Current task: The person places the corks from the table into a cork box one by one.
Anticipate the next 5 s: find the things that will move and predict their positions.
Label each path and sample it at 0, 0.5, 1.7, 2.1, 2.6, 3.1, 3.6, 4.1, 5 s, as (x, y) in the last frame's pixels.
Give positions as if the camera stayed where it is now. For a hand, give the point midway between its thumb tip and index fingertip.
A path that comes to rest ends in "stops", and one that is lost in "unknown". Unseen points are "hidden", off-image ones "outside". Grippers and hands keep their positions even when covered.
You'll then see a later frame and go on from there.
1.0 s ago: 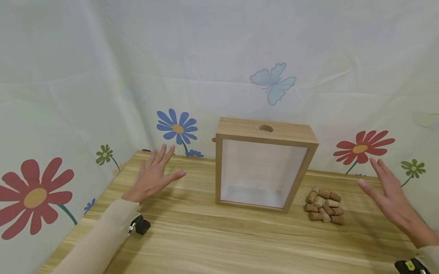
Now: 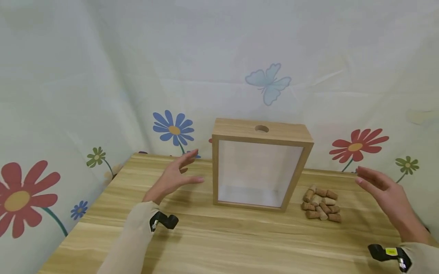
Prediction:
tan wine cork: (332, 195) (332, 195) (332, 194) (332, 193) (332, 193) (335, 187) (337, 178) (337, 155) (301, 116)
left hand: (197, 163) (210, 166) (217, 172) stops
right hand: (349, 171) (338, 176) (327, 187) (325, 188) (325, 188) (327, 183) (331, 175) (332, 154) (297, 115)

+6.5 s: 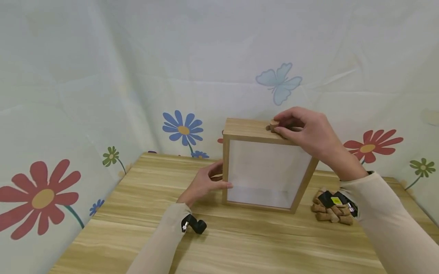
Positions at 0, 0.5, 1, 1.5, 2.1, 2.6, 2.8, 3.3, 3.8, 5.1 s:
tan wine cork: (274, 126) (248, 197) stops
right hand: (269, 127) (286, 126) (336, 130) (340, 157) (336, 168) (335, 175) (334, 177) (335, 181) (335, 184) (323, 190)

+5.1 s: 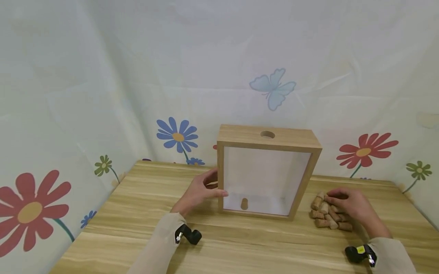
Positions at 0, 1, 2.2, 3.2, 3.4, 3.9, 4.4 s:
tan wine cork: (329, 199) (338, 182) (328, 122) (269, 131) (268, 131) (273, 207) (273, 207)
right hand: (320, 194) (331, 178) (322, 121) (262, 129) (261, 131) (272, 131) (323, 136)

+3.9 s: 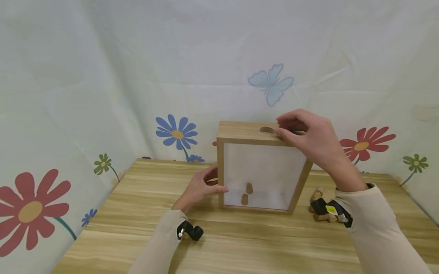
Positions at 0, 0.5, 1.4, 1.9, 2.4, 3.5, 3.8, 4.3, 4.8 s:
pale wine cork: (320, 190) (320, 190) (320, 190) (320, 190) (320, 190) (320, 189) (322, 187) (326, 176) (327, 169)
right hand: (271, 128) (322, 131) (321, 164) (317, 175) (316, 182) (313, 186) (316, 183) (321, 171) (323, 165)

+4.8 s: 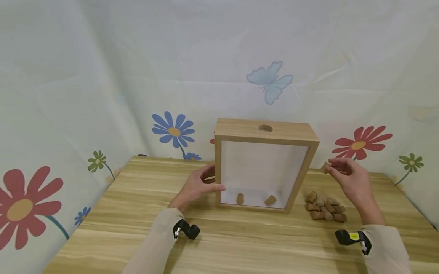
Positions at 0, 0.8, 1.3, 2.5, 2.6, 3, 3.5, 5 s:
pale wine cork: (325, 167) (329, 145) (319, 120) (266, 126) (266, 125) (231, 189) stops
right hand: (321, 164) (328, 144) (317, 120) (262, 125) (262, 126) (262, 127) (279, 124) (316, 161)

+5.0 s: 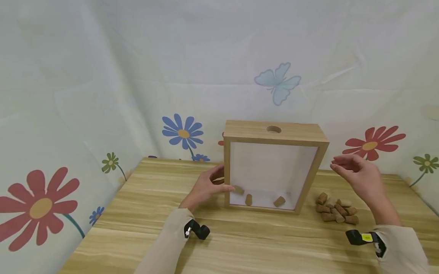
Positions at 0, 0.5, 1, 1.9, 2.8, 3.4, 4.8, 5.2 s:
tan wine cork: (322, 199) (322, 199) (322, 199) (319, 199) (321, 187) (327, 173) (307, 120) (287, 122)
right hand: (326, 162) (321, 175) (318, 186) (312, 192) (313, 181) (319, 169) (305, 117) (285, 117)

